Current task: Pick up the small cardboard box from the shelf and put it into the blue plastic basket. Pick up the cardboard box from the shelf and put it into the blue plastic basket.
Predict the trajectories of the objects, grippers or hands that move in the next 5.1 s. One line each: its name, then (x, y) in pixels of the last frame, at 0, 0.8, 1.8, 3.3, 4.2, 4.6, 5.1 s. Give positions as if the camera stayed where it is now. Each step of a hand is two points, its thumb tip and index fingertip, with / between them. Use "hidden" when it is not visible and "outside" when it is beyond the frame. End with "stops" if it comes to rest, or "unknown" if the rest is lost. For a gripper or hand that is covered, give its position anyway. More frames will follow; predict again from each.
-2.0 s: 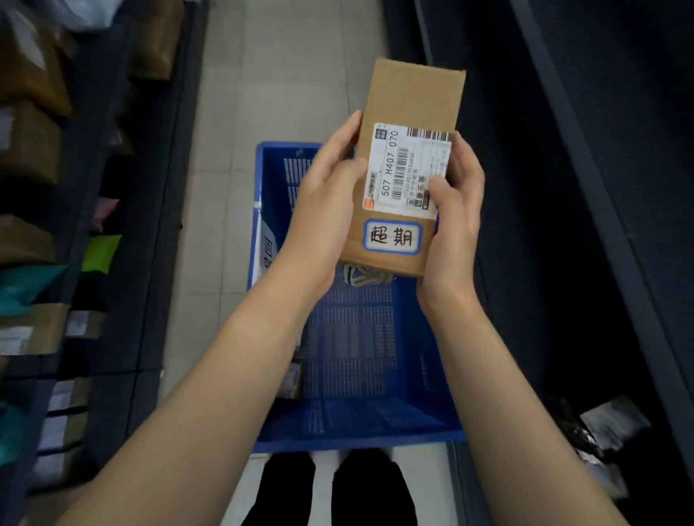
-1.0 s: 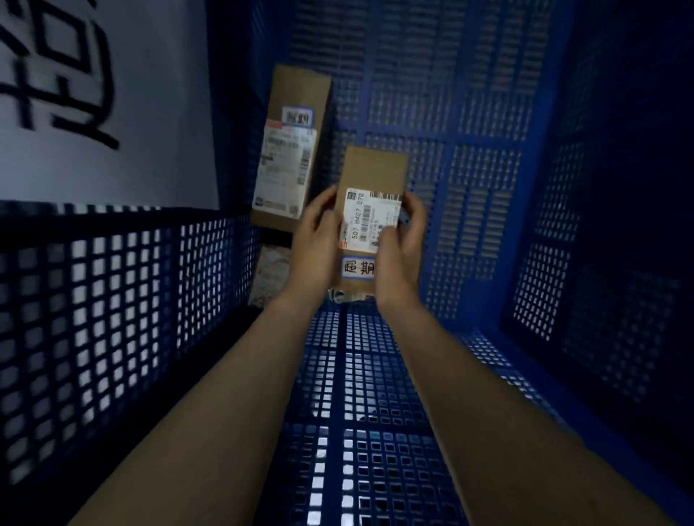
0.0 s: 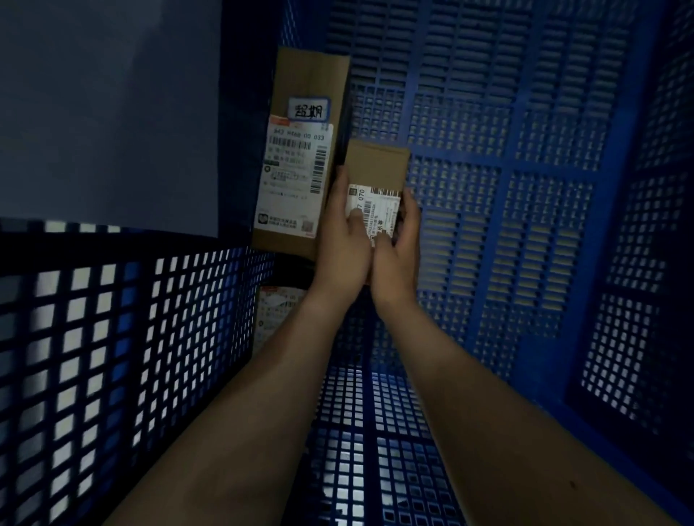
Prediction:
small cardboard box with blue sticker: (375, 201) (439, 219) stops
left hand: (353, 209)/(340, 167) outside unknown
right hand: (379, 231)/(406, 190) (624, 57)/outside unknown

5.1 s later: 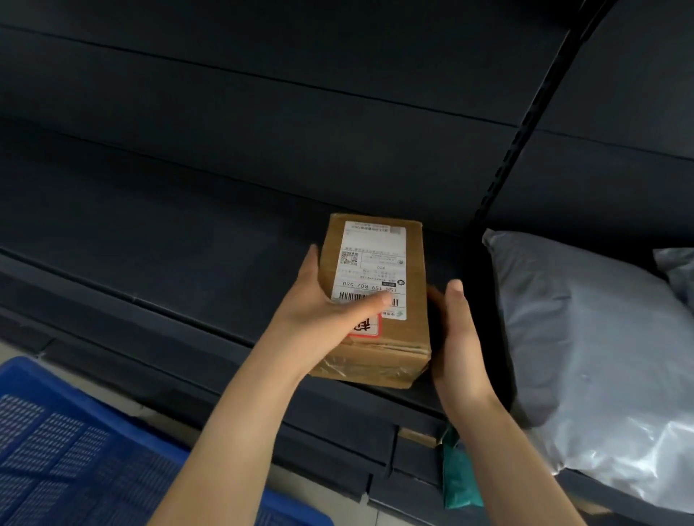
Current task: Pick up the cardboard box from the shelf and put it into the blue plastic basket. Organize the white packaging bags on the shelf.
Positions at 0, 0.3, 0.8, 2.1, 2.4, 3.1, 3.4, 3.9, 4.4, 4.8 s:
brown cardboard box with red sticker: (372, 295) (381, 284) (362, 324) hidden hidden outside outside outside hidden hidden
left hand: (398, 294)/(354, 237) (339, 255)/(337, 229) (294, 337)/(265, 275) unknown
right hand: (444, 280)/(397, 283) (416, 290)/(415, 264) (414, 355)/(406, 276) unknown

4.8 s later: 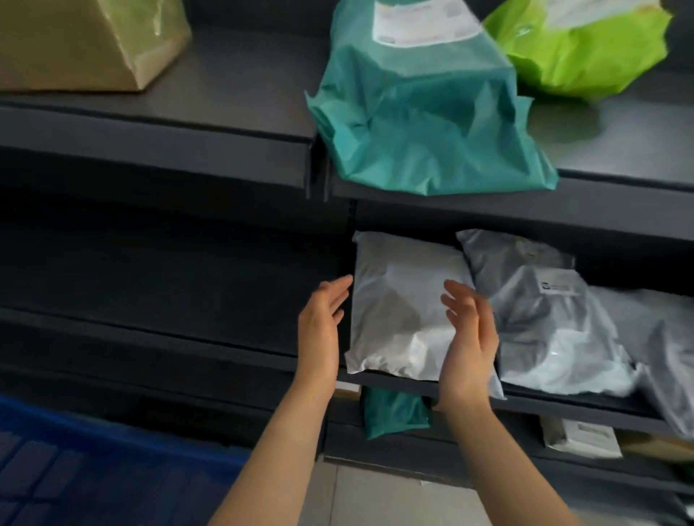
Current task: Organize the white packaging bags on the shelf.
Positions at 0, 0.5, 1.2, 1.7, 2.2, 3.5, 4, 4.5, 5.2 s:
large white mailer bag: (410, 309) (408, 316) (418, 311) (409, 318) (410, 323) (422, 317) stops
crumpled white mailer bag: (548, 320) (548, 320) (548, 320) (548, 320) (548, 320) (552, 329) (579, 325) (563, 339) (563, 339)
left hand: (327, 286)/(357, 277) (365, 284)/(374, 299) (448, 264)/(456, 258) (363, 254)/(375, 245) (373, 281)/(362, 290) (556, 328)/(516, 320) (577, 348)/(564, 322) (576, 286)/(552, 265) (668, 336)/(646, 325)
right hand: (468, 304)/(447, 286) (466, 295)/(459, 288) (418, 325)/(400, 316) (491, 284)/(464, 301) (442, 291)/(467, 303) (597, 334)/(584, 339) (621, 346)/(625, 329) (680, 334)/(691, 314) outside

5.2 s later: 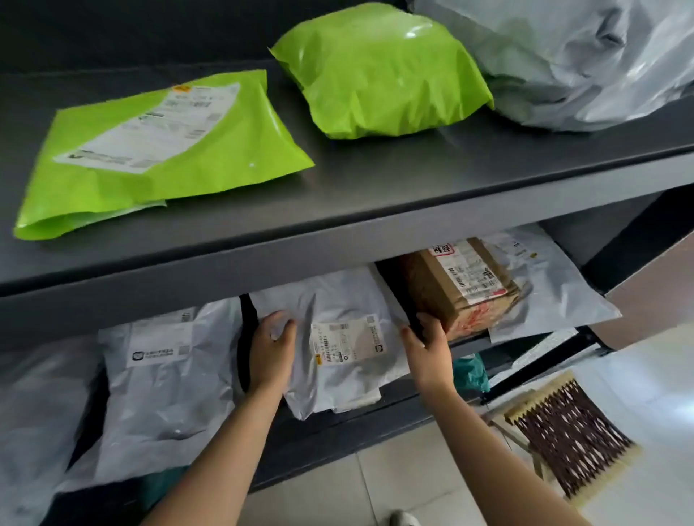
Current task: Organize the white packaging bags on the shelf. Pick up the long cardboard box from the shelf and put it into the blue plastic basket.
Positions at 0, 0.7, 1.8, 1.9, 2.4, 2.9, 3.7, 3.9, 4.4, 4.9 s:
long cardboard box with red print: (461, 284) (463, 284) (465, 283) (459, 289) (321, 393) hidden hidden hidden hidden outside
left hand: (289, 320)/(286, 311) (433, 257)/(419, 260) (437, 292)/(409, 269) (431, 300)/(403, 275) (292, 451)/(254, 409) unknown
right hand: (403, 324)/(416, 312) (490, 251)/(489, 253) (491, 302)/(488, 283) (485, 310)/(483, 290) (375, 449)/(375, 420) outside unknown

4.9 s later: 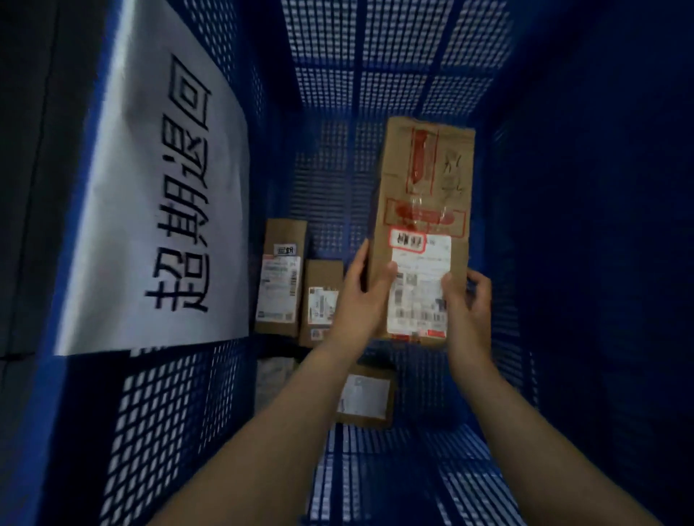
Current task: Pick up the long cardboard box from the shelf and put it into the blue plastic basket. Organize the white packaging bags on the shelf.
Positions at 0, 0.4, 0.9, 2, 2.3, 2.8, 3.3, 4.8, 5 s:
long cardboard box with red print: (423, 231) (389, 271) (386, 285) (439, 393) (439, 393) (439, 393) hidden hidden hidden
left hand: (394, 261)/(369, 237) (367, 289)/(355, 273) (361, 307)/(349, 291) unknown
right hand: (451, 277)/(456, 270) (410, 298)/(410, 295) (403, 310)/(405, 307) unknown

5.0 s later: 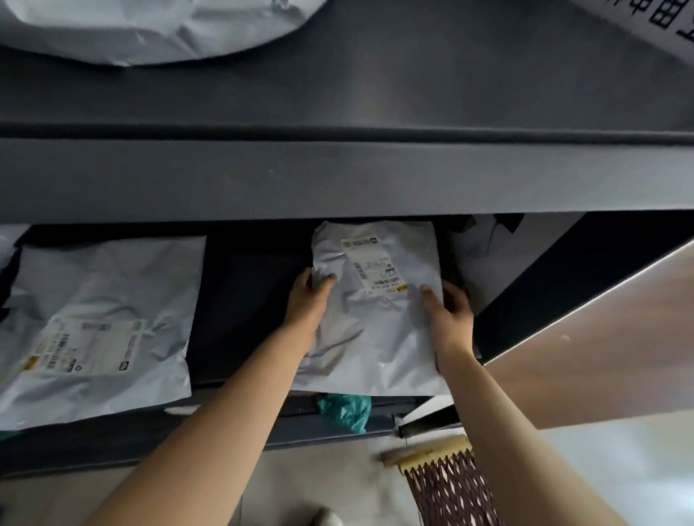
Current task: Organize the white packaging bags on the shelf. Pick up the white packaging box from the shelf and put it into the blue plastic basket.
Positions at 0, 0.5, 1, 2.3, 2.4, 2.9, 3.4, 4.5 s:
flat white mailer bag: (375, 308) (369, 300) (350, 312) (304, 403) stops
small teal mailer bag: (345, 411) (345, 411) (345, 411) (345, 411) (345, 411) (333, 378) (330, 394) (293, 431)
left hand: (334, 276)/(323, 270) (320, 267)/(307, 232) (286, 279)/(285, 256) (318, 409)/(329, 393) (327, 396)/(335, 377) (323, 371)/(324, 352) (318, 391)/(320, 368) (180, 362)/(190, 350)
right hand: (425, 285)/(437, 280) (427, 281)/(435, 260) (423, 293)/(436, 279) (374, 417)/(378, 410) (373, 400)/(378, 394) (345, 378)/(352, 370) (349, 399)/(356, 388) (271, 381)/(272, 369)

